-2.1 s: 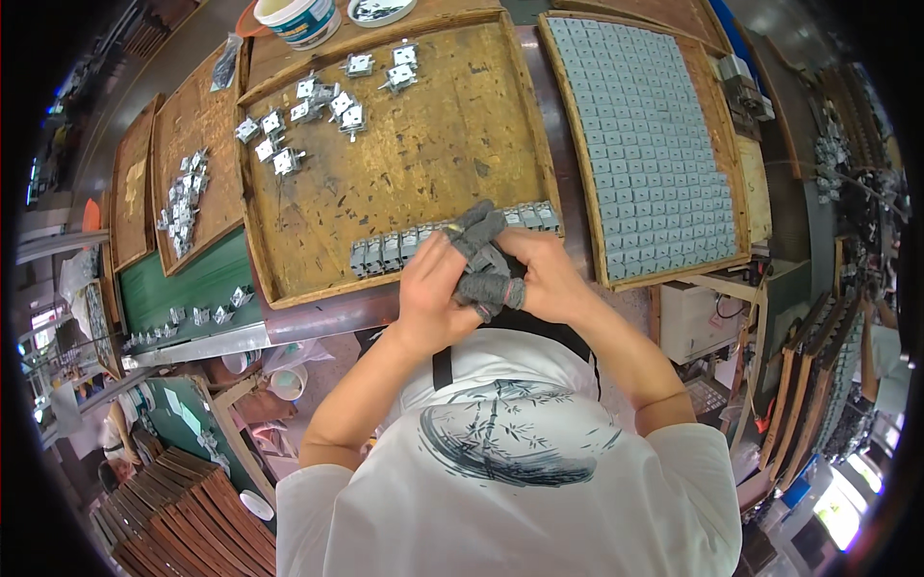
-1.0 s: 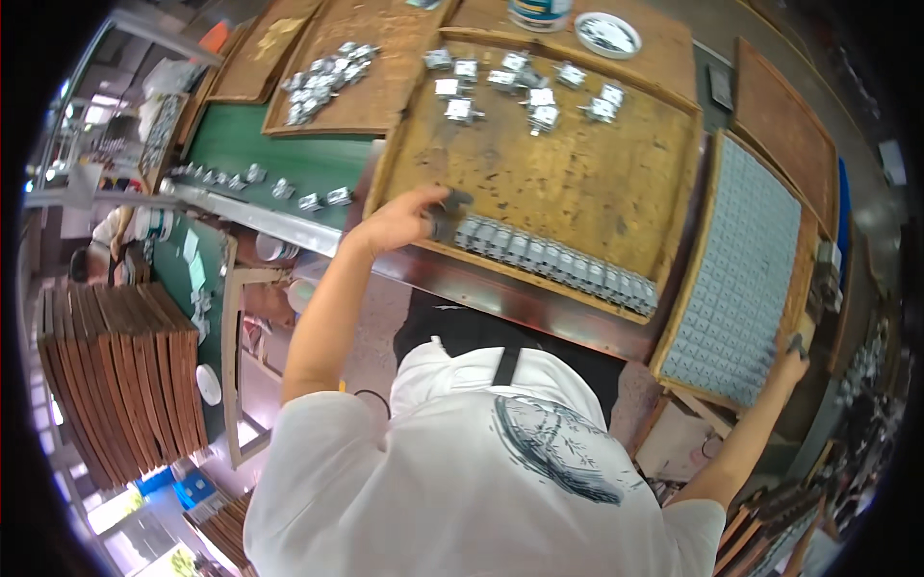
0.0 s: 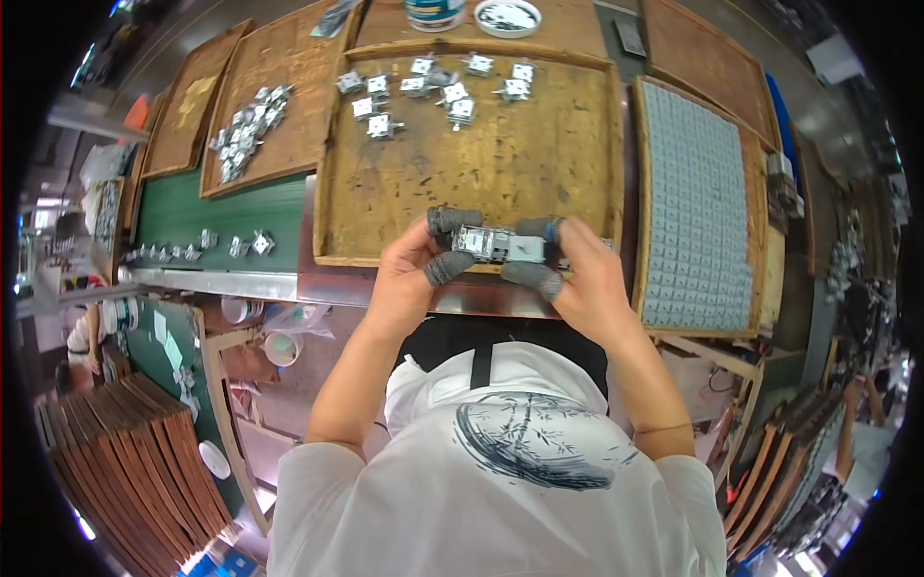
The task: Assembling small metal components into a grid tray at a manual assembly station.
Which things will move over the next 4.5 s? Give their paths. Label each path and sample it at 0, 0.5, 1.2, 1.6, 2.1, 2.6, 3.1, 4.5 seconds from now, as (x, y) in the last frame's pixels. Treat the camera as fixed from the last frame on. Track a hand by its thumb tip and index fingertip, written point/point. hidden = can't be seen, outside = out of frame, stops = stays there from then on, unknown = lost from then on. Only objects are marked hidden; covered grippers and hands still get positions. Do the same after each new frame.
silver latch mechanism: (475, 242) (527, 248) (538, 241) (575, 250) (337, 245) (401, 260) stops
gray metal cover: (524, 248) (558, 253) (557, 249) (590, 255) (339, 244) (401, 260) stops
silver latch mechanism: (263, 242) (263, 242) (263, 242) (263, 242) (263, 242) (263, 242) (291, 249) (498, 253)
gray metal cover: hidden hidden hidden hidden hidden (777, 274) (685, 228) (524, 260)
left hand: (468, 260)/(469, 217) (516, 268)/(522, 237) (529, 276)/(537, 217) (530, 275)/(545, 238) (323, 253)/(340, 224) (323, 243)/(321, 220) (292, 274)/(280, 249) (496, 270)/(501, 235)
right hand: (534, 260)/(542, 240) (555, 277)/(568, 260) (535, 267)/(555, 247) (572, 271)/(586, 247) (738, 254)/(742, 250) (771, 264)/(773, 266) (680, 228)/(682, 210) (533, 278)/(543, 265)

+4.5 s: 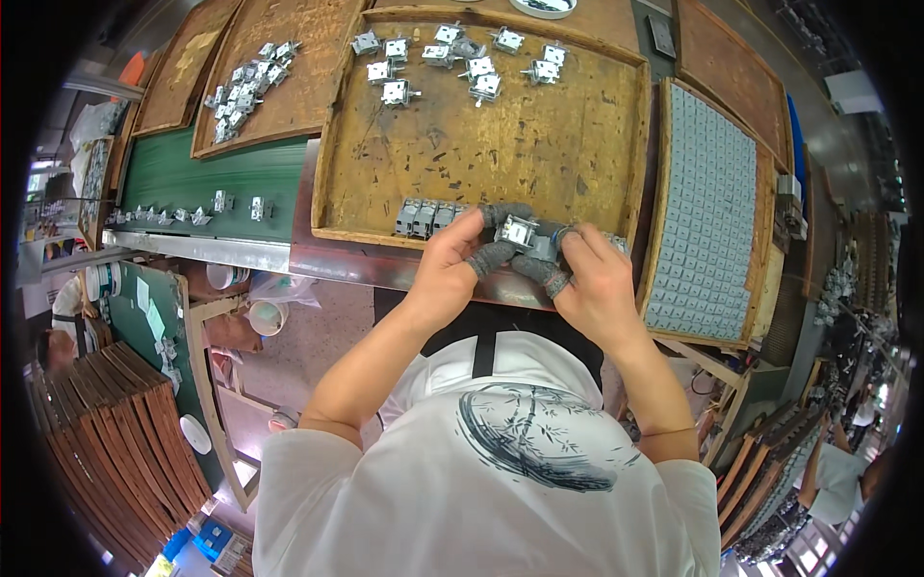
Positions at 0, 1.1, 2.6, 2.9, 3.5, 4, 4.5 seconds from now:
silver latch mechanism: (515, 234) (549, 297) (387, 227) (407, 188) (373, 212) (392, 225) (392, 225)
gray metal cover: (541, 244) (558, 297) (387, 226) (407, 187) (373, 212) (392, 225) (392, 225)
silver latch mechanism: (260, 208) (260, 208) (260, 208) (260, 208) (260, 208) (260, 208) (273, 230)
left hand: (512, 252)/(519, 215) (538, 328)/(556, 262) (418, 247)/(402, 222) (374, 200)/(392, 169) (348, 230)/(361, 185) (287, 237)/(268, 219) (305, 231)/(292, 208)
right hand: (549, 264)/(561, 251) (538, 304)/(543, 278) (615, 277)/(607, 263) (747, 277)/(743, 267) (734, 285)/(736, 287) (762, 292)/(761, 288) (728, 244)/(725, 228)

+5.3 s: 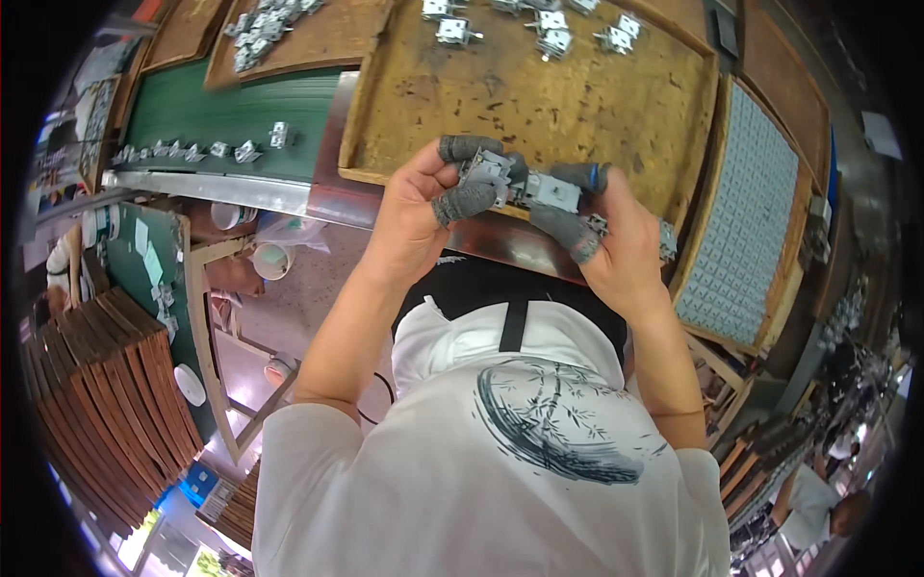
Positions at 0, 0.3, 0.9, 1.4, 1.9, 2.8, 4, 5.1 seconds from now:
silver latch mechanism: (489, 173) (493, 185) (510, 185) (522, 212) (358, 117) (428, 166) stops
gray metal cover: (553, 192) (544, 194) (534, 191) (530, 216) (366, 115) (428, 166) stops
gray metal cover: hidden hidden hidden hidden hidden (789, 309) (504, 164) (549, 177)
left hand: (485, 192)/(487, 148) (493, 202)/(492, 158) (509, 215)/(520, 163) (542, 238)/(548, 168) (369, 143)/(372, 97) (403, 164)/(412, 123) (498, 179)/(491, 136) outside
right hand: (548, 212)/(566, 178) (550, 215)/(565, 179) (555, 212)/(558, 193) (526, 235)/(545, 209) (721, 238)/(721, 236) (783, 306)/(788, 308) (506, 170)/(507, 136) (543, 174)/(543, 157)

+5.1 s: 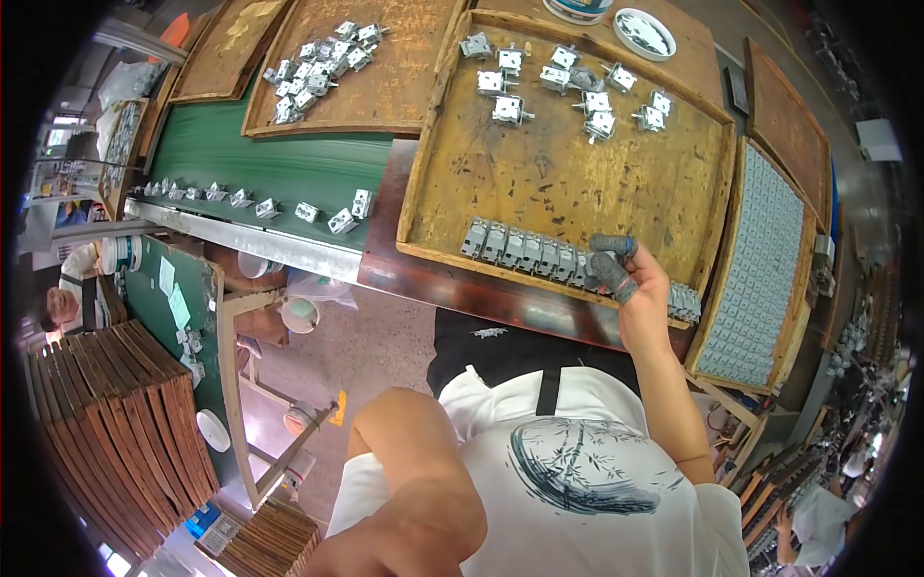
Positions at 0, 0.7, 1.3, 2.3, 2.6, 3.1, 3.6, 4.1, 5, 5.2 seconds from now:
silver latch mechanism: (361, 203) (361, 203) (361, 166) (477, 34) stops
silver latch mechanism: (341, 221) (344, 193) (347, 177) (458, 70) stops
silver latch mechanism: (508, 110) (508, 110) (508, 110) (524, 110) (559, 151) (626, 237) (653, 275) (630, 255) (464, 208) (422, 206)
gray metal cover: (603, 261) (620, 264) (646, 273) (663, 271) (666, 281) (671, 272) (669, 290) (636, 259) (463, 208) (421, 206)
left hand: outside (354, 230)/(325, 207) (364, 177)/(351, 164) (526, 117)/(507, 100) (577, 154)/(571, 134) (633, 262)/(632, 224) (643, 297)/(660, 262) (614, 289)/(639, 236) (433, 221)/(461, 187) (405, 215)/(436, 183)
right hand: (599, 259)/(598, 242) (617, 266)/(620, 242) (644, 275)/(645, 255) (660, 272)/(659, 256) (665, 278)/(663, 263) (672, 282)/(672, 262) (672, 311)/(690, 289) (644, 283)/(653, 267) (715, 305)/(711, 293) (739, 325)/(737, 312)

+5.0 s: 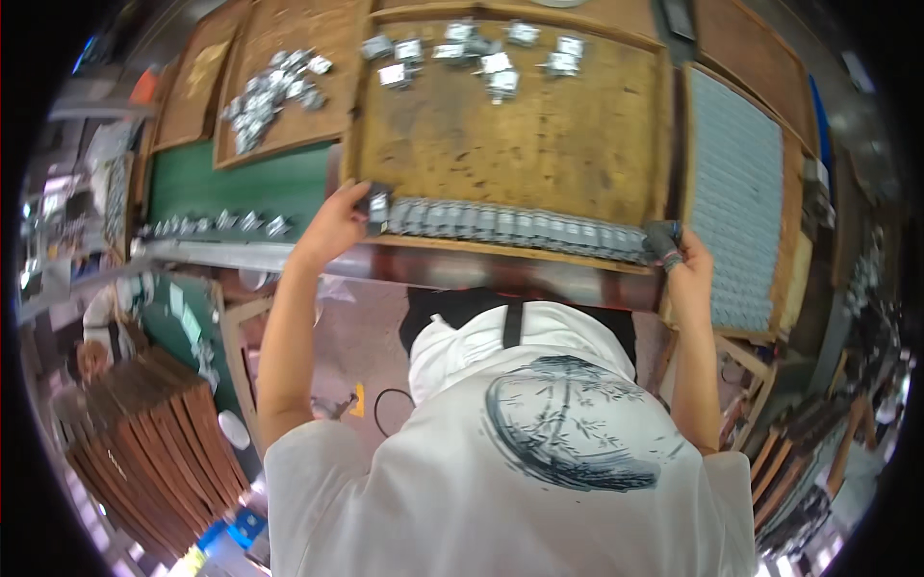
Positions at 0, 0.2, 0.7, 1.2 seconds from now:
silver latch mechanism: (378, 208) (348, 216) (366, 231) (366, 231)
gray metal cover: (378, 208) (347, 216) (366, 231) (366, 231)
gray metal cover: hidden hidden (740, 254) (776, 281)
left hand: (351, 227)/(370, 190) (332, 228)/(354, 192) (368, 228)/(362, 195) (274, 243)/(260, 231)
right hand: (652, 240)/(645, 227) (699, 256)/(693, 243) (742, 260)/(749, 255) (775, 274)/(774, 270)

